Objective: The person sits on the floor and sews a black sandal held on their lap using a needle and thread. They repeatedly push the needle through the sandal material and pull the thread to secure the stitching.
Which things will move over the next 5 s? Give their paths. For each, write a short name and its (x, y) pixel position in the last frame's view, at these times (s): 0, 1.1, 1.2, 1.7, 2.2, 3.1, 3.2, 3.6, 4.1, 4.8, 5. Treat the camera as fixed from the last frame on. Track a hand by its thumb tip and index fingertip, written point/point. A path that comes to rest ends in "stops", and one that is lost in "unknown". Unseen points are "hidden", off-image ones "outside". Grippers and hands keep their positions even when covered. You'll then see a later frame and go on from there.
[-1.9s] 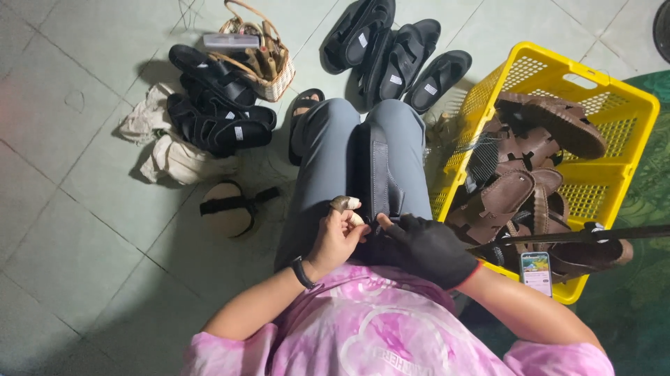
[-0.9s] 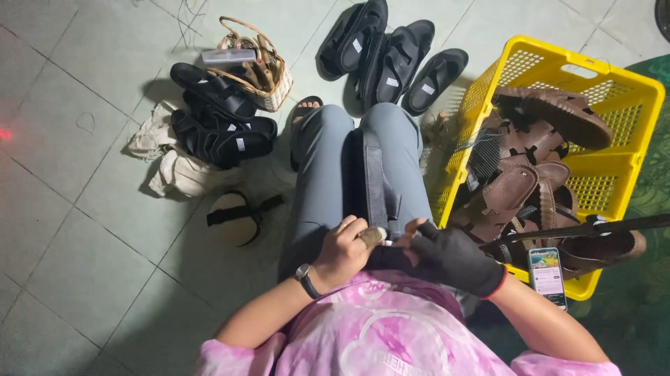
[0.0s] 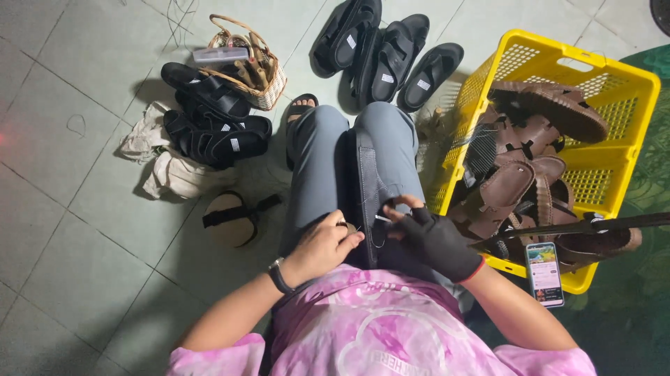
sewing awl needle: (384, 218) (391, 232) (394, 227) (379, 221) (377, 222) (381, 225) (382, 226) (381, 223) (391, 230) hidden hidden
thin dark thread: (379, 240) (353, 211) (351, 200) hidden hidden hidden hidden (363, 226) (383, 229) (384, 239) (392, 220)
left hand: (362, 236)/(346, 243) (339, 159)/(359, 178) (331, 137)/(355, 156) (377, 248)/(353, 180) (372, 252)/(352, 188) (358, 240)/(359, 239) (349, 227)/(361, 223) (362, 232)/(354, 218) (382, 236)/(372, 242) (374, 237)/(349, 234) (361, 228)/(359, 246)
right hand: (399, 233)/(384, 209) (393, 246)/(376, 233) (389, 238)/(375, 229) (390, 237)/(376, 214) (394, 236)/(373, 217) (388, 250)/(389, 227) (388, 244)/(385, 221) (400, 246)/(393, 230) (409, 248)/(403, 230) (428, 222)/(426, 182) (447, 184)/(439, 176)

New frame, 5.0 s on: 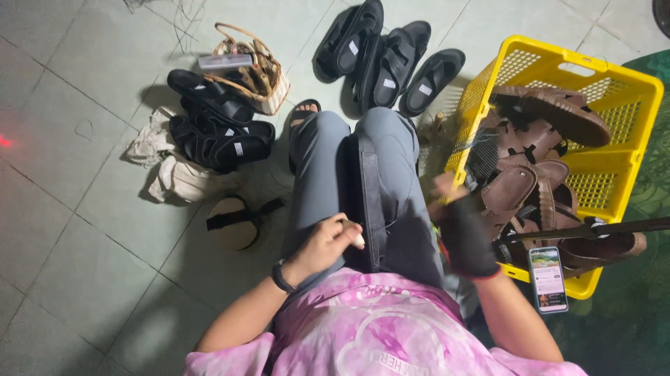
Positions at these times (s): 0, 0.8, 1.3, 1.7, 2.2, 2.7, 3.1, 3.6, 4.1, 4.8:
sewing awl needle: hidden (404, 234) (416, 215) (380, 222) (379, 223) (379, 225) (379, 221) (378, 225) (382, 224) (392, 232)
thin dark thread: (392, 222) (356, 214) (349, 213) hidden hidden hidden hidden hidden hidden (389, 228)
left hand: (361, 230)/(360, 248) (336, 174)/(358, 185) (308, 161)/(299, 151) (378, 246)/(354, 188) (377, 249)/(353, 189) (379, 242)/(360, 191) (381, 243)/(363, 192) (381, 247)/(361, 193) (354, 222)/(360, 219) (382, 232)/(371, 233)
right hand: (446, 186)/(439, 178) (397, 245)/(390, 244) (419, 227)/(416, 202) (389, 236)/(384, 223) (393, 235)/(385, 223) (390, 242)/(379, 214) (394, 238)/(380, 215) (388, 234)/(376, 214) (386, 238)/(381, 214) (416, 264)/(412, 245)

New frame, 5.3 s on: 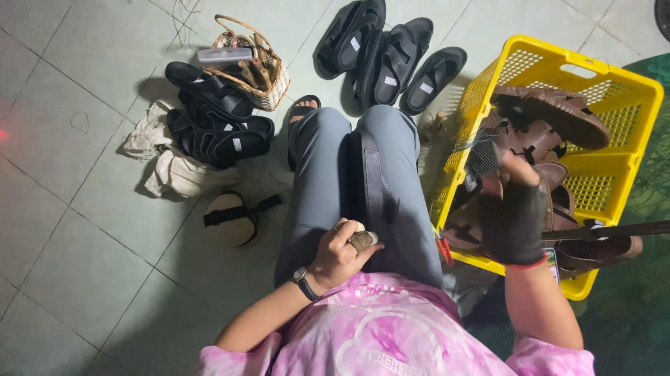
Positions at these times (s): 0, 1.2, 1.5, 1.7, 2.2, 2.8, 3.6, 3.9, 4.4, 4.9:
sewing awl needle: hidden hidden (402, 237) (410, 227) (393, 215) (380, 217) (378, 220) (386, 218) (385, 217) (394, 232)
thin dark thread: hidden hidden hidden (360, 218) (352, 212) hidden hidden hidden (366, 214) (387, 229)
left hand: (383, 239)/(369, 241) (372, 235)/(344, 219) (336, 197)/(341, 214) (335, 190)/(358, 203) (365, 228)/(338, 207) (379, 238)/(355, 181) (379, 239)/(364, 182) (376, 232)/(349, 217) (364, 225)/(355, 203) (387, 225)/(374, 227)
right hand: (483, 183)/(502, 149) (432, 205)/(417, 168) (406, 252)/(398, 240) (402, 238)/(394, 230) (392, 232)/(383, 221) (394, 230)/(384, 215) (397, 231)/(382, 213) (393, 235)/(388, 211) (397, 233)/(384, 208) (415, 251)/(416, 242)

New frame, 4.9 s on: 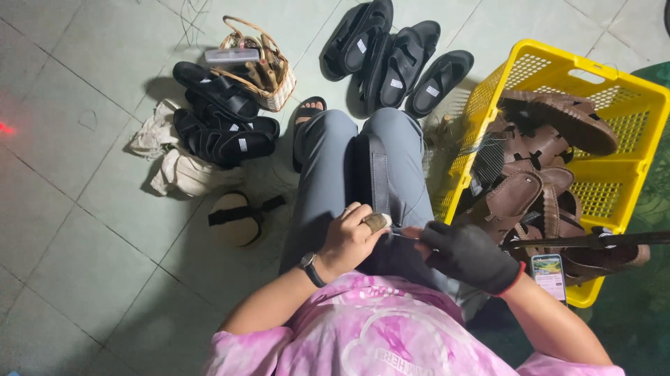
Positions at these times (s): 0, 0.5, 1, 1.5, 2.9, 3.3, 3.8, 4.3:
sewing awl needle: (400, 234) (400, 236) (400, 238) (400, 240) (385, 214) (383, 217) (390, 217) (385, 215)
thin dark thread: (393, 231) hidden hidden hidden hidden hidden hidden (367, 211)
left hand: (393, 226)/(379, 229) (378, 235)/(366, 241) (374, 241)/(342, 222) (347, 174)/(365, 175) (381, 240)/(364, 180) (378, 238)/(369, 181) (382, 236)/(358, 203) (368, 224)/(361, 204)
right hand: (420, 254)/(421, 245) (455, 198)/(458, 188) (440, 199)/(435, 167) (396, 250)/(388, 235) (402, 227)/(388, 210) (406, 229)/(392, 216) (397, 231)/(389, 208) (395, 230)/(383, 207)

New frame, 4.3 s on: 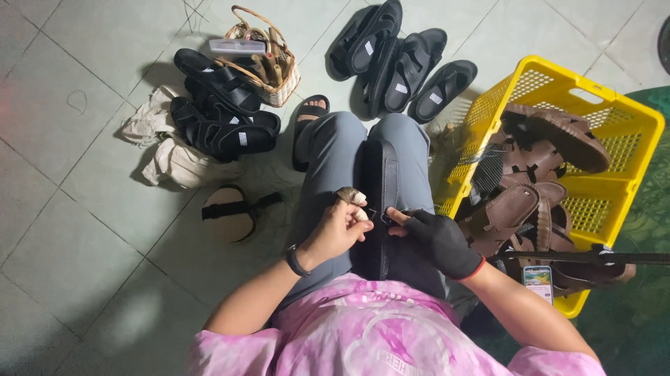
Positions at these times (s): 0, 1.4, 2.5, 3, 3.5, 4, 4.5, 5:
sewing awl needle: (390, 217) (395, 226) (406, 228) (411, 225) (410, 210) (394, 211) (393, 212) (390, 216)
thin dark thread: (371, 212) (390, 223) (368, 200) (363, 207) (338, 201) hidden hidden hidden
left hand: (371, 225)/(365, 205) (386, 230)/(373, 235) (348, 174)/(365, 168) (375, 220)/(358, 201) (319, 176)/(304, 180) (386, 237)/(368, 180) stops
right hand: (400, 232)/(389, 209) (412, 241)/(407, 230) (402, 239)/(400, 232) (399, 230)/(394, 222) (417, 228)/(412, 202) (407, 224)/(391, 202) (409, 225)/(393, 209) (406, 227)/(395, 211)

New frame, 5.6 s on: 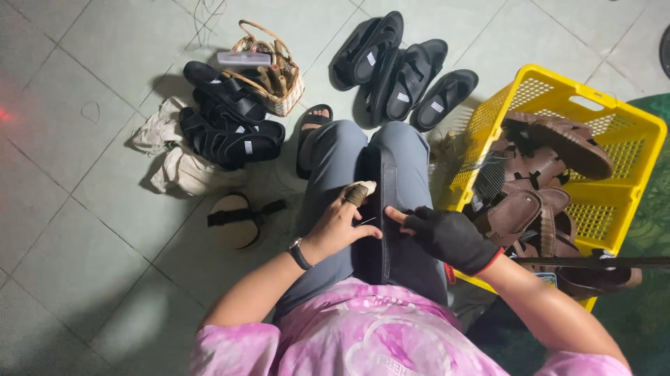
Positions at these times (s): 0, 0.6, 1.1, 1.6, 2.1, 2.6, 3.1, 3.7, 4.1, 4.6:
sewing awl needle: (390, 216) (392, 213) (393, 212) (400, 220) (402, 225) (404, 229) (415, 223) (395, 207) (394, 209) (390, 212)
thin dark thread: hidden hidden (371, 212) (394, 219) hidden hidden hidden hidden hidden hidden
left hand: (386, 237)/(373, 184) (361, 218)/(373, 210) (367, 221)/(364, 199) (393, 223)/(383, 224) (390, 234)/(381, 217) (375, 211)/(374, 223) (379, 222)/(366, 205) (365, 201)/(360, 166) (388, 231)/(369, 180) (388, 231)/(374, 184)
right hand: (404, 233)/(392, 215) (399, 228)/(397, 208) (407, 230)/(402, 218) (418, 237)/(418, 228) (528, 172)/(550, 162) (409, 240)/(404, 224) (406, 230)/(398, 223) (411, 228)/(398, 199) (408, 223)/(398, 210) (402, 227)/(394, 210)

